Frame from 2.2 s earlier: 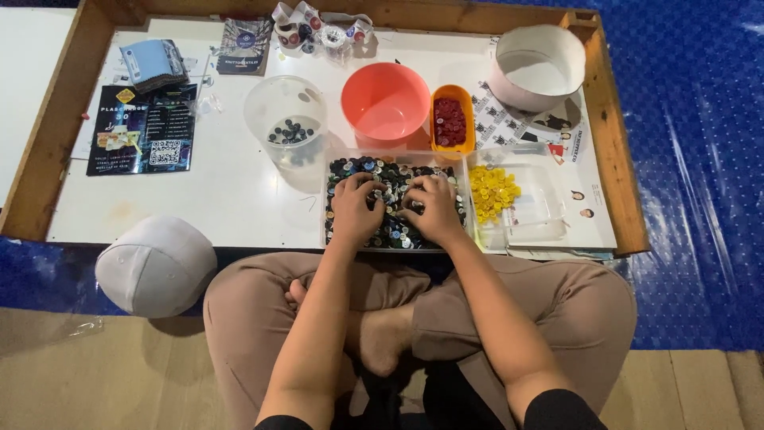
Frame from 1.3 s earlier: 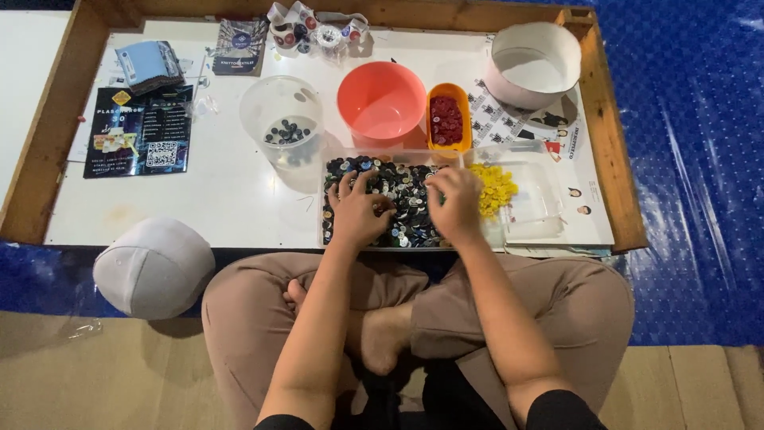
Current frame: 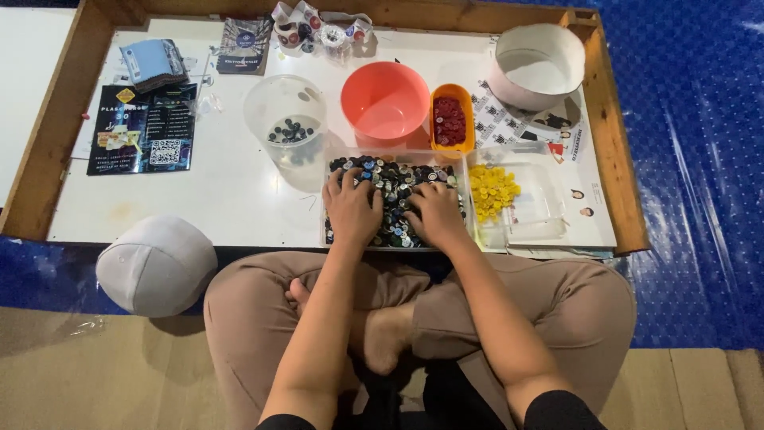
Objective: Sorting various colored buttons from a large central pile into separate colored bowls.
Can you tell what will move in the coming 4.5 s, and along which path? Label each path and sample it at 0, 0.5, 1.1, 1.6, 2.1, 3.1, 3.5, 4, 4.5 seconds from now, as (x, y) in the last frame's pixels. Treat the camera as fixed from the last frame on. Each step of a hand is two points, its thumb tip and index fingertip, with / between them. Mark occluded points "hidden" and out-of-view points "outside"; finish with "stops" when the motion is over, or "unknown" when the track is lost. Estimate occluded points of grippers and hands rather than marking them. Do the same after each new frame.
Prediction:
left hand: (376, 193)/(371, 198) (398, 210)/(381, 178) (387, 206)/(372, 181) (386, 185)/(390, 157) (386, 181)/(362, 164) (376, 176)/(360, 164) (416, 190)/(398, 175) (421, 213)/(426, 191) (375, 225)/(375, 213)
right hand: (407, 214)/(410, 203) (451, 175)/(453, 175) (428, 203)/(424, 192) (437, 192)/(431, 189) (439, 189)/(430, 190) (462, 187)/(444, 172) stops

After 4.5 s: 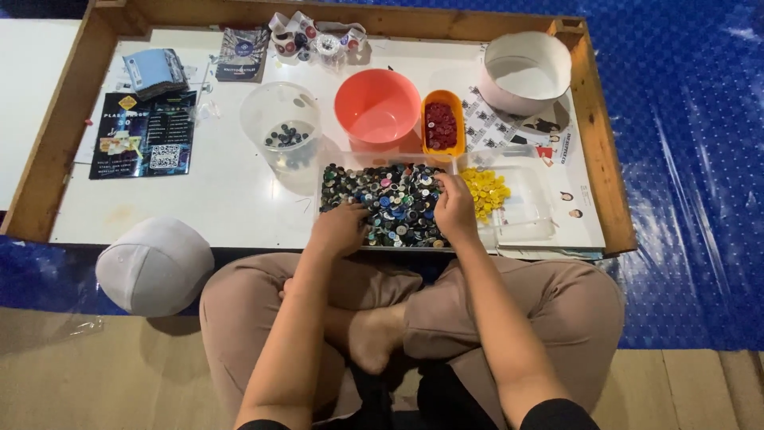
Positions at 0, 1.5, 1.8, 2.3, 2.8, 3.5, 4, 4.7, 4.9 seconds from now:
left hand: (369, 226)/(370, 215) (350, 219)/(355, 219) (354, 226)/(363, 231) (353, 219)/(370, 210) (352, 225)/(371, 222) (357, 228)/(370, 235) (350, 220)/(372, 209) (347, 217)/(351, 198) (349, 215)/(355, 195)
right hand: (449, 188)/(434, 178) (397, 202)/(385, 195) (421, 197)/(405, 203) (391, 229)/(385, 229) (424, 194)/(411, 189) (413, 219)/(394, 205) (393, 217)/(385, 218) (387, 232)/(391, 229) (388, 229)/(395, 226)

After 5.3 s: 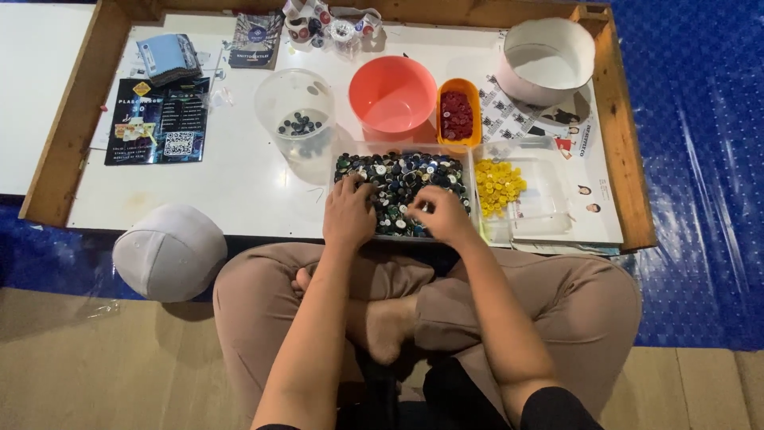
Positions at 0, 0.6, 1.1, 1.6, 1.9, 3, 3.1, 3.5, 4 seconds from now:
small yellow button: hidden hidden (396, 208) (499, 170) hidden hidden hidden hidden hidden
small yellow button: hidden hidden hidden hidden hidden (443, 176) (482, 169) hidden hidden
left hand: (371, 204)/(376, 192) (378, 204)/(382, 197) (387, 208)/(389, 203) (390, 213)/(379, 180) (392, 219)/(378, 178) (380, 214)/(384, 191) (377, 214)/(383, 191) (375, 210)/(381, 190) (368, 205)/(375, 185)
right hand: (410, 212)/(416, 213) (449, 181)/(448, 177) (398, 209)/(398, 206) (497, 174)/(498, 170) (477, 178)/(473, 173) (453, 181)/(441, 176) (487, 173)/(479, 168) (492, 184)/(488, 176) (494, 182)/(495, 179)

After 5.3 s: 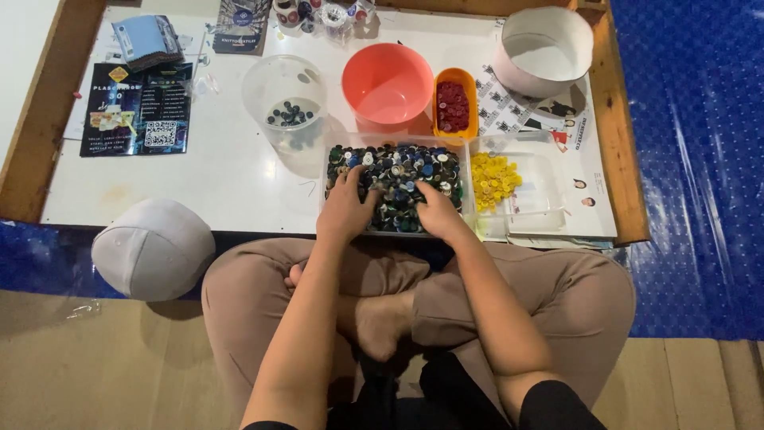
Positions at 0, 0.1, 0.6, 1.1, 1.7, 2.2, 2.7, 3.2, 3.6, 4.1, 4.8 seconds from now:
left hand: (381, 188)/(366, 167) (398, 201)/(371, 164) (369, 193)/(362, 167) (368, 198)/(363, 168) (370, 201)/(369, 169) (370, 201)/(370, 168) (373, 206)/(375, 162) (380, 204)/(373, 160) (364, 189)/(368, 166) (365, 185)/(366, 163) (374, 193)/(384, 175)
right hand: (421, 203)/(417, 182) (416, 205)/(399, 165) (443, 190)/(427, 186) (396, 221)/(394, 222) (460, 170)/(460, 169) (436, 199)/(439, 189) (395, 209)/(407, 179) (423, 173)/(411, 159) (410, 196)/(429, 186) (410, 201)/(411, 189) (399, 201)/(398, 195)

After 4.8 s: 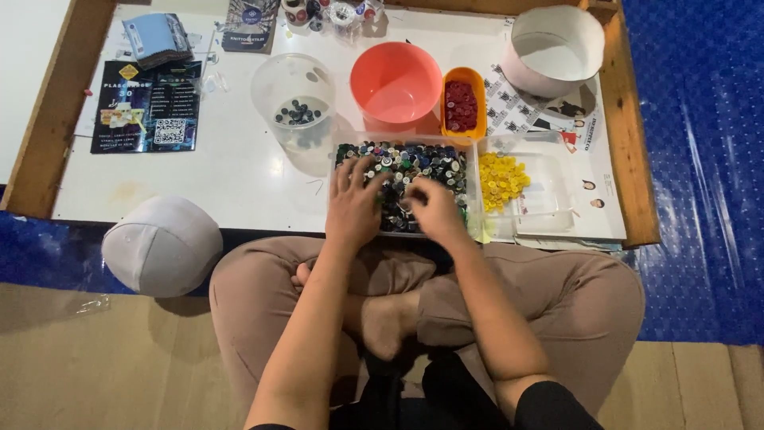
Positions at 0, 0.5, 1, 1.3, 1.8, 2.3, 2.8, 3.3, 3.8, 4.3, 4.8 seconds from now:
small yellow button: (408, 199) (497, 163) hidden hidden hidden hidden hidden hidden hidden hidden hidden
left hand: (381, 195)/(391, 176) (394, 211)/(396, 203) (389, 212)/(387, 179) (401, 212)/(396, 176) (394, 216)/(392, 166) (377, 201)/(387, 180) (375, 199)/(386, 181) (385, 195)/(385, 164) (378, 192)/(381, 180) stops
right hand: (406, 203)/(404, 197) (498, 169)/(496, 166) (421, 187)/(438, 166) (411, 193)/(430, 187) (399, 203)/(385, 176) (446, 180)/(443, 146) (431, 211)/(433, 186) (414, 202)/(416, 171) (453, 182)/(435, 176) (403, 201)/(395, 199) (401, 205)/(397, 197)

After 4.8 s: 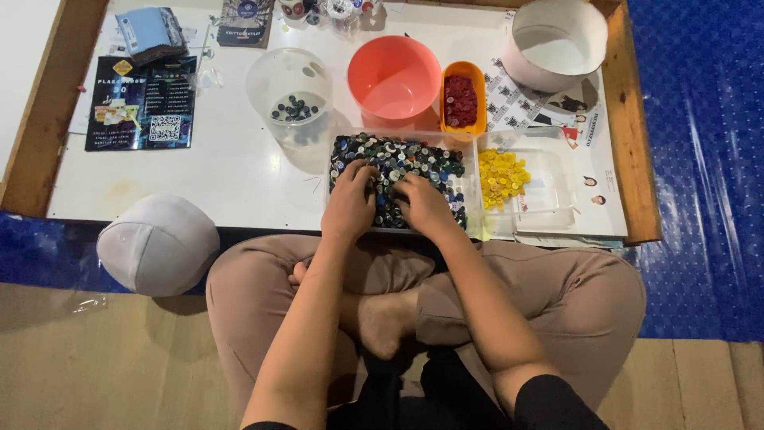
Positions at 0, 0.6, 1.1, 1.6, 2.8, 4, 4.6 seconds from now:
left hand: (370, 190)/(378, 177) (369, 191)/(378, 178) (368, 192)/(376, 169) (383, 209)/(383, 209) (379, 206)/(387, 193) (379, 209)/(392, 201) (378, 201)/(397, 193)
right hand: (398, 201)/(395, 193) (399, 196)/(396, 190) (425, 189)/(418, 180) (439, 188)/(433, 178) (458, 185)/(431, 172) (437, 212)/(407, 201) (439, 226)/(410, 229)

